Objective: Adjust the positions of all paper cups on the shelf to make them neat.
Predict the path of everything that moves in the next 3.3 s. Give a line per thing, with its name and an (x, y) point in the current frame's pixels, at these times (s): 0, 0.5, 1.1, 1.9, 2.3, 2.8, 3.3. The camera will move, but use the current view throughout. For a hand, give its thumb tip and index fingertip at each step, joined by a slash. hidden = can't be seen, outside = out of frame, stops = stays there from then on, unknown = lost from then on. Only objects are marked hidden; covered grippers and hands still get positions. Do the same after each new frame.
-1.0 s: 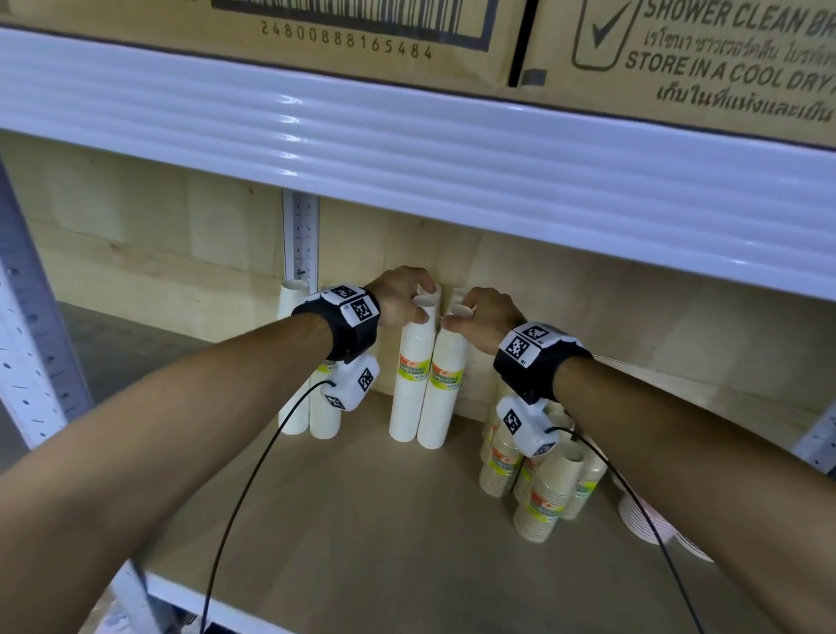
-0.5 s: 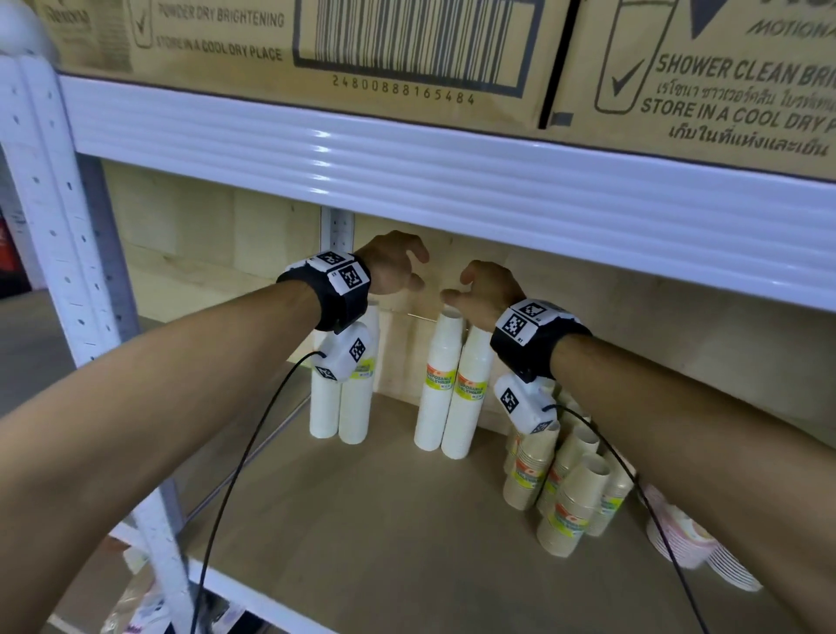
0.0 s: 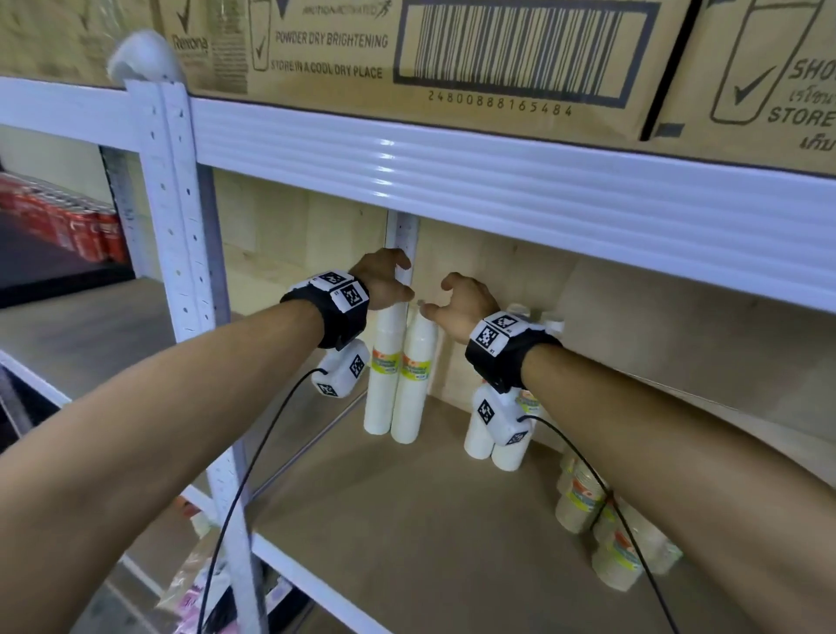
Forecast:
tall white paper cup stack: (385, 363) (385, 365) (401, 379) (483, 408) (490, 408) stops
tall white paper cup stack: (415, 371) (414, 371) (433, 385) (517, 416) (523, 418) (522, 420) (529, 422)
left hand: (414, 292)/(408, 266) (400, 318)/(403, 297) (421, 324)/(422, 303) (504, 350)/(509, 328) (509, 355)/(514, 332) (511, 353)/(516, 331) (531, 332)/(535, 307)
right hand: (421, 302)/(444, 283) (415, 322)/(428, 303) (434, 326)/(452, 308) (521, 354)/(538, 326) (528, 362)/(546, 332) (528, 361)/(545, 333) (535, 340)/(556, 331)

